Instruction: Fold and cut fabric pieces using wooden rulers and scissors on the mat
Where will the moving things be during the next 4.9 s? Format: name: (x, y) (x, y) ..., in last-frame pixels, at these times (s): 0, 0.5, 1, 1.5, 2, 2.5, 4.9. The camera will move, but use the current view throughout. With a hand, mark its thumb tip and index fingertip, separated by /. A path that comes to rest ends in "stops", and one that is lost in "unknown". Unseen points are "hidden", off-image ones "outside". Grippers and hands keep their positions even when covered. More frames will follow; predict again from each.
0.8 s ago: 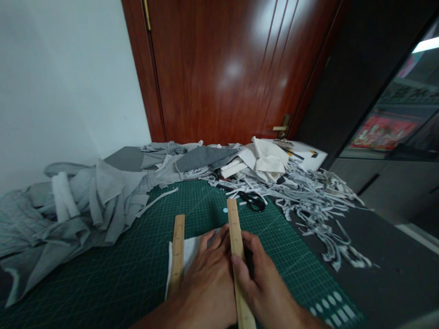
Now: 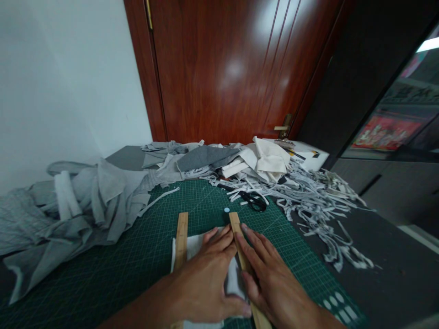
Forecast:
wooden ruler: (247, 267) (261, 264) (268, 255) (276, 263) (264, 256) (265, 249) (250, 261)
left hand: (249, 313)/(252, 237) (238, 288)/(255, 275) (249, 309)/(247, 241) (255, 316)/(250, 248) (259, 315)/(251, 246) (259, 313)/(250, 244) unknown
right hand: (250, 272)/(234, 237) (263, 264)/(250, 239) (274, 258)/(263, 244) (266, 245)/(265, 243) (248, 233)/(253, 241) (244, 224)/(250, 227) (232, 235)/(232, 230)

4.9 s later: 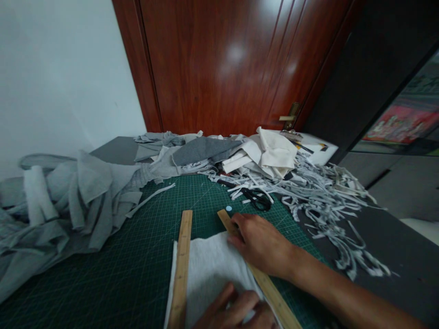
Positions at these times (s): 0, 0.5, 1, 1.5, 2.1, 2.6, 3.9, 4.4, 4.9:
wooden ruler: (254, 269) (253, 265) (248, 265) (247, 261) (249, 264) (244, 266) (240, 264) (243, 262) (252, 263)
right hand: (233, 238)/(233, 233) (233, 232)/(233, 234) (229, 232)/(235, 240) (251, 247)/(253, 251) (255, 251)/(252, 255) (257, 251)/(253, 254) (264, 309)/(247, 293) (271, 296)/(268, 294) (270, 280)/(267, 284)

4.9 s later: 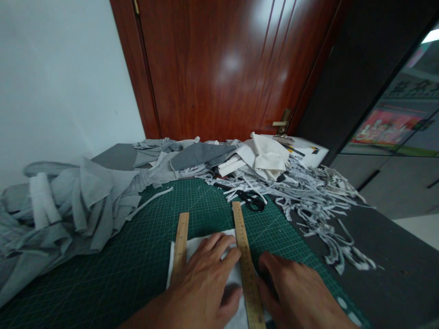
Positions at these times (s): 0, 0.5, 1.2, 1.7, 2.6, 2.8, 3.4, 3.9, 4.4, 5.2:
wooden ruler: (246, 261) (248, 257) (256, 245) (242, 249) (247, 253) (250, 255) (241, 248) (240, 250) (248, 251) (248, 253)
left hand: (233, 293)/(241, 264) (237, 291)/(244, 253) (239, 292)/(248, 261) (242, 302)/(248, 259) (237, 300)/(245, 260) (238, 302)/(246, 254) (240, 303)/(248, 250) (245, 296)/(248, 261) (242, 293)/(246, 273) (238, 292)/(244, 270)
right hand: (263, 277)/(260, 280) (250, 268)/(241, 239) (255, 245)/(249, 228) (246, 255)/(241, 237) (243, 273)/(239, 249) (252, 276)/(240, 249) (252, 262)/(238, 241) (253, 282)/(232, 245) (256, 266)/(240, 245) (255, 270)/(247, 243)

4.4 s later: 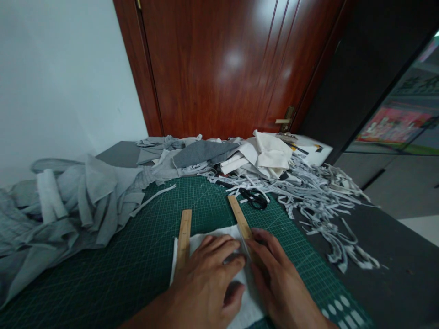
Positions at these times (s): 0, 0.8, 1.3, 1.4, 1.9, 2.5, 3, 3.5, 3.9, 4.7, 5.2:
left hand: (244, 289)/(248, 269) (240, 288)/(247, 266) (240, 289)/(246, 265) (240, 289)/(246, 267) (235, 288)/(245, 262) (248, 300)/(251, 278) (246, 301)/(250, 280) (246, 302)/(250, 280) (245, 303)/(251, 281) (234, 205)/(233, 204) (237, 206)/(233, 199)
right hand: (258, 262)/(242, 242) (257, 267)/(249, 240) (249, 261)/(233, 237) (245, 263)/(232, 233) (249, 253)/(233, 230) (249, 250)/(234, 227) (249, 250)/(233, 228) (249, 250)/(234, 228) (248, 251)/(233, 230) (243, 252)/(231, 233) (243, 251)/(231, 232)

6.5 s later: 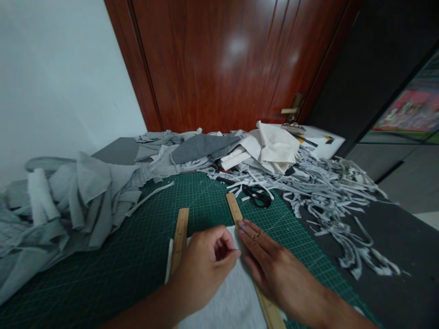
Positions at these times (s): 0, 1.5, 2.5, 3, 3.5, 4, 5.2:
small light-blue tailor's chalk: (237, 250) (231, 244) (234, 230) (236, 229) (235, 225) (238, 236) (239, 243)
left hand: (238, 253)/(232, 259) (228, 245)/(232, 250) (234, 225)/(238, 235) (235, 224)/(240, 236) (239, 221)/(237, 234) (240, 228)/(240, 238) (241, 240)/(236, 252)
right hand: (249, 256)/(235, 232) (253, 257)/(234, 234) (251, 255)/(234, 234) (253, 255)/(256, 210) (252, 256)/(254, 210) (252, 256)/(253, 211) (255, 258)/(245, 215)

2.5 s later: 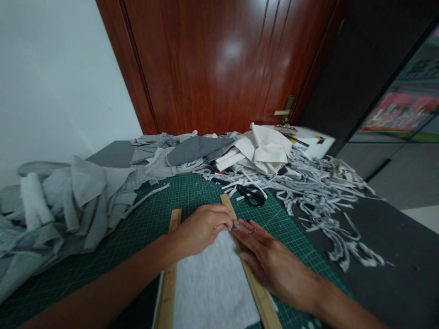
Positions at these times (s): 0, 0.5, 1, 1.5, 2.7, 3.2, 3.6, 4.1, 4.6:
small light-blue tailor's chalk: (228, 228) (230, 228) (229, 224) (232, 235) (233, 241) (233, 238) (233, 238) (232, 235) (232, 240)
left hand: (229, 224)/(232, 233) (230, 223)/(234, 234) (233, 220)/(231, 233) (234, 226)/(234, 237) (235, 238)/(230, 250) (232, 234)/(230, 245) (235, 235)/(232, 246) (234, 233)/(233, 244) (234, 237)/(233, 248)
right hand: (245, 253)/(229, 233) (247, 252)/(248, 208) (245, 253)/(246, 209) (245, 253)/(246, 209) (249, 255)/(239, 214) (246, 257)/(237, 213) (244, 258)/(236, 213) (243, 258)/(235, 215) (243, 259)/(234, 218)

